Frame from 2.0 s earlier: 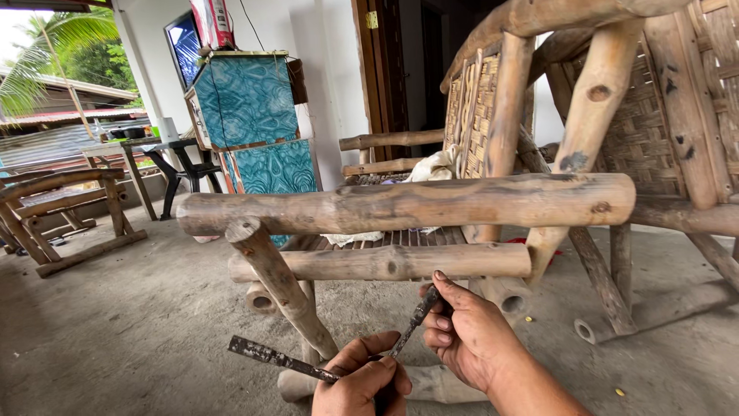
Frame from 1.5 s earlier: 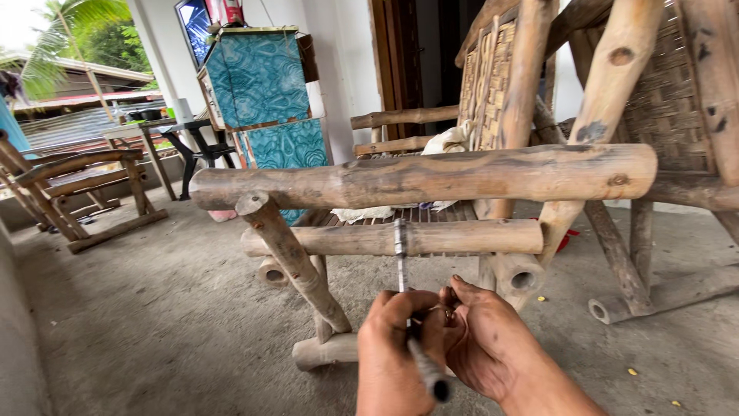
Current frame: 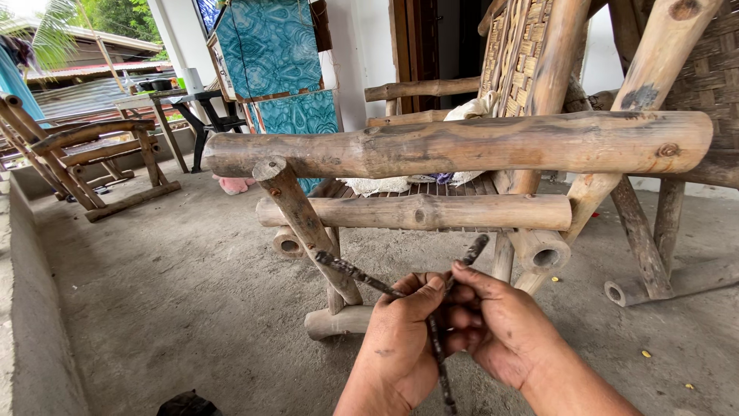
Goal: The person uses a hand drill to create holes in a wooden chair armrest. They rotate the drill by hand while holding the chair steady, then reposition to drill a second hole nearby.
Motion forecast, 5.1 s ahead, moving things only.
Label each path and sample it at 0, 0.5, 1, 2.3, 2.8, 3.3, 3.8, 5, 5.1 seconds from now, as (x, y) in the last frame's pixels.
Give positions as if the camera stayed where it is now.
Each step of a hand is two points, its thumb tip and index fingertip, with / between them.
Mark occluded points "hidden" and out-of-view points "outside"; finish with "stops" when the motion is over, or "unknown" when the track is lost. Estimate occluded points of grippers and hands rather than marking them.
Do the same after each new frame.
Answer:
Y-shaped metal socket wrench: (425, 307) (482, 286) (447, 201) (421, 155) stops
left hand: (438, 279)/(451, 286) (415, 258)/(419, 268) (287, 232)/(286, 234) (293, 186)/(291, 189) (293, 186)/(290, 191) (287, 187)/(288, 183) (285, 189)/(288, 188) (278, 191)/(288, 192) (277, 190)/(288, 192)
right hand: (459, 265)/(457, 290) (510, 236)/(496, 253) (415, 159)/(436, 174) (396, 117)/(419, 133) (392, 115)/(415, 133) (395, 116)/(417, 134) (398, 118)/(422, 136) (393, 119)/(415, 135) (392, 118)/(415, 134)

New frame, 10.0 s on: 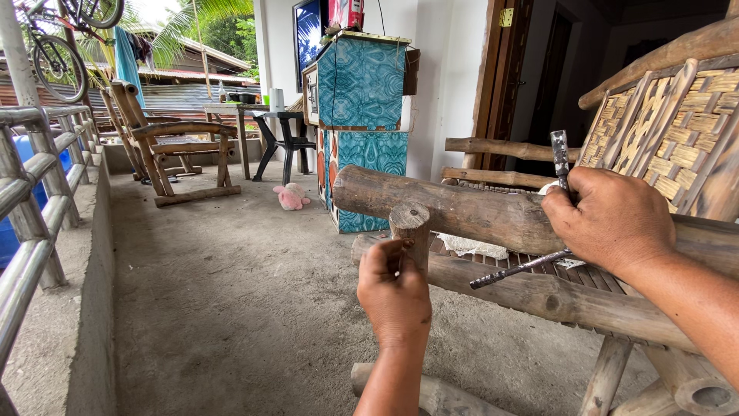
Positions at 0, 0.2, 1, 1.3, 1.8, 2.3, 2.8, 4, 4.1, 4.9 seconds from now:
Y-shaped metal socket wrench: (574, 246) (576, 248) (538, 259) (442, 301) (375, 335) (376, 337) (376, 340) (378, 346) (379, 344) (368, 349)
left hand: (405, 251)/(403, 242) (404, 243)/(411, 255) (436, 279)/(442, 296) (421, 275)/(453, 276) (381, 324)/(380, 306) (383, 324)/(381, 304) (386, 332)/(385, 311) (379, 319)/(382, 304) (380, 318)/(388, 296) (380, 329)/(380, 304)
right hand: (550, 192)/(575, 218) (551, 193)/(576, 217) (526, 199)/(542, 230) (439, 232)/(450, 256) (504, 231)/(533, 208) (495, 245)/(513, 199) (488, 241)/(520, 199) stops

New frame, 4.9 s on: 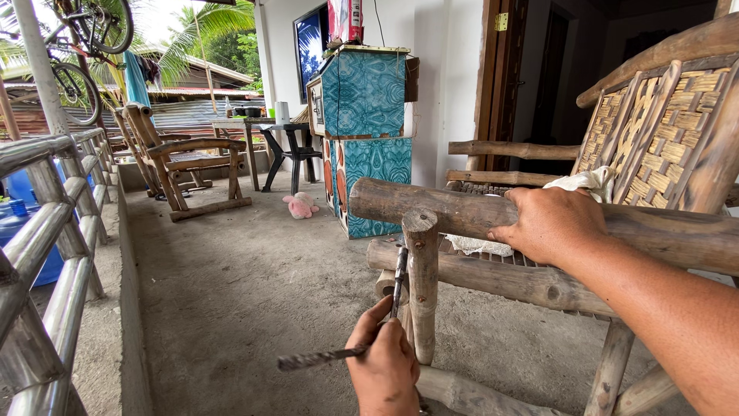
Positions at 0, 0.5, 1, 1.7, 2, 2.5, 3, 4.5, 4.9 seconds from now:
Y-shaped metal socket wrench: (386, 340) (395, 340) (390, 329) (390, 334) (398, 336) (413, 338) (389, 333) (405, 334) (389, 342)
left hand: (395, 321)/(394, 300) (396, 318)/(404, 291) (397, 314)/(404, 289) (395, 317)/(398, 294) (399, 316)/(401, 290) (431, 345)/(408, 291) (396, 318)/(401, 295) (424, 327)/(411, 283) (391, 324)/(399, 296)

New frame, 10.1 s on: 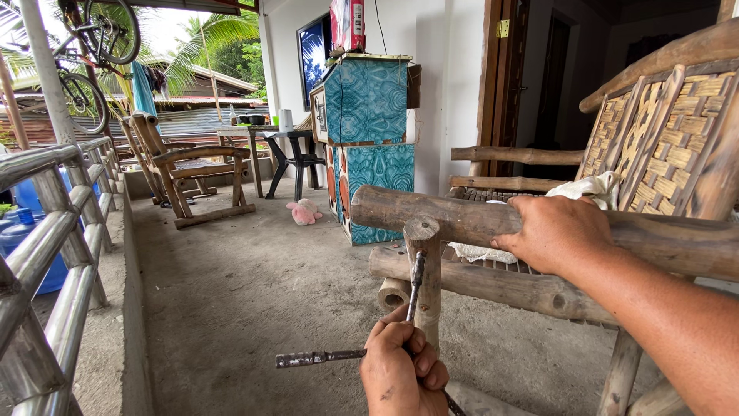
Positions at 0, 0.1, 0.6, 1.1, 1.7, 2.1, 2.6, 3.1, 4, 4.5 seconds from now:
Y-shaped metal socket wrench: (403, 348) (403, 349) (404, 346) (407, 348) (416, 347) (401, 334) (392, 351) (386, 339) (391, 349) (391, 352)
left hand: (405, 332)/(410, 306) (406, 331)/(409, 306) (404, 324)/(407, 305) (408, 318)/(412, 303) (436, 358)/(420, 305) (409, 321)/(413, 301) (398, 335)/(402, 320) (396, 321)/(401, 307) (403, 335)/(407, 317) (399, 337)/(398, 315)
right hand: (494, 248)/(517, 211) (494, 248)/(517, 213) (494, 248)/(517, 211) (495, 249)/(517, 208) (495, 249)/(517, 209) (473, 243)/(494, 208) (469, 248)/(482, 197) (468, 267)/(476, 216) (470, 251)/(476, 209) (465, 252)/(474, 211)

